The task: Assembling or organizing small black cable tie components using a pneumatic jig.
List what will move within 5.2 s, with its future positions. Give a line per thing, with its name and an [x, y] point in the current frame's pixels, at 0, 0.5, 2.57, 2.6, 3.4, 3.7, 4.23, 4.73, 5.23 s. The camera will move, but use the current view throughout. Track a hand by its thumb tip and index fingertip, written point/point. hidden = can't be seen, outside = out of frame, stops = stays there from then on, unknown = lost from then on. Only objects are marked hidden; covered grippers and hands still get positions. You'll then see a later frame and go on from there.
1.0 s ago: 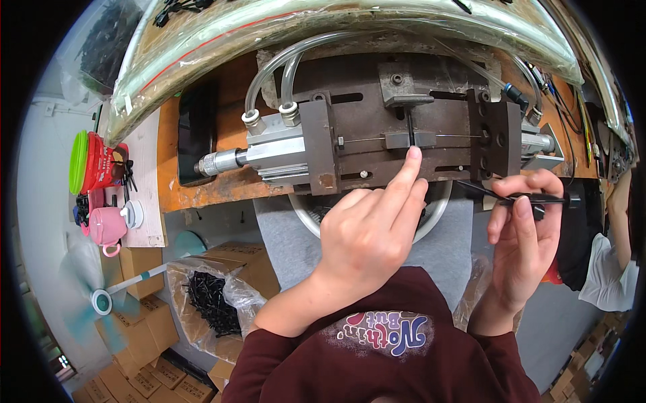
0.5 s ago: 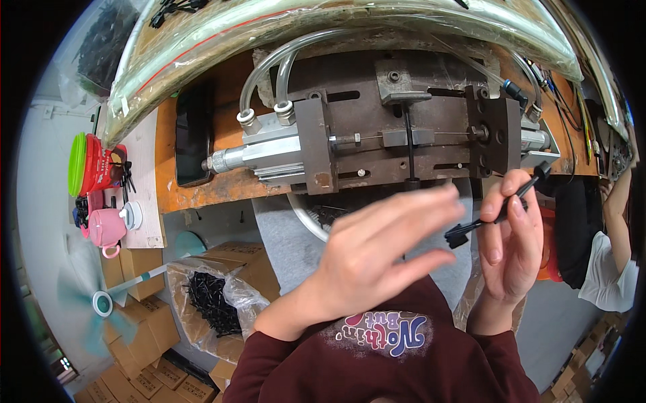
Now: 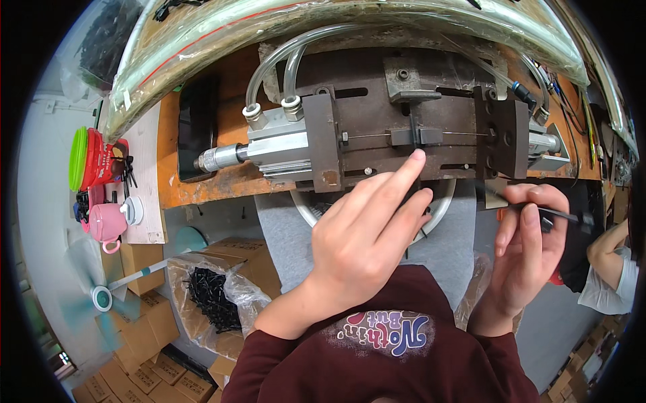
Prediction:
small bunch of black cable ties: [545, 212] [541, 248] [421, 128] [422, 129] hidden hidden hidden hidden hidden
left hand: [417, 218]/[422, 195] [418, 203]/[422, 179] outside outside unknown
right hand: [530, 209]/[533, 184] [515, 209]/[537, 202] [440, 201]/[430, 182] [440, 201]/[430, 182] [388, 266]/[379, 254] [373, 267]/[367, 258] [424, 206]/[432, 192] outside [449, 86]/[450, 91]

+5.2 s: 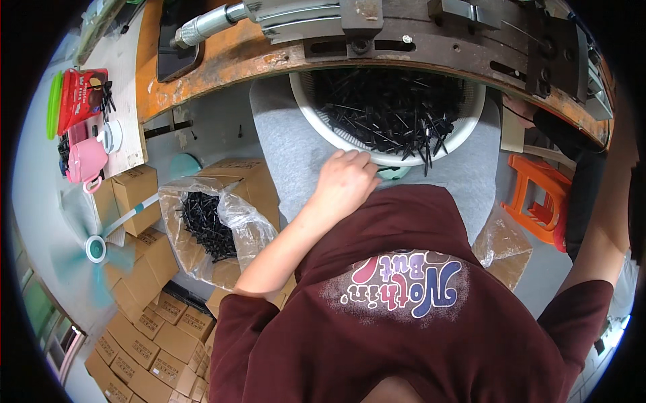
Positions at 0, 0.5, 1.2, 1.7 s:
black cable tie with knob head: [386, 169] [392, 149] [464, 10] [467, 13]
left hand: [375, 182]/[371, 172] [386, 168]/[382, 148] [460, 122]/[474, 71] [464, 97]/[471, 75]
right hand: outside [542, 47]/[541, 43] unknown

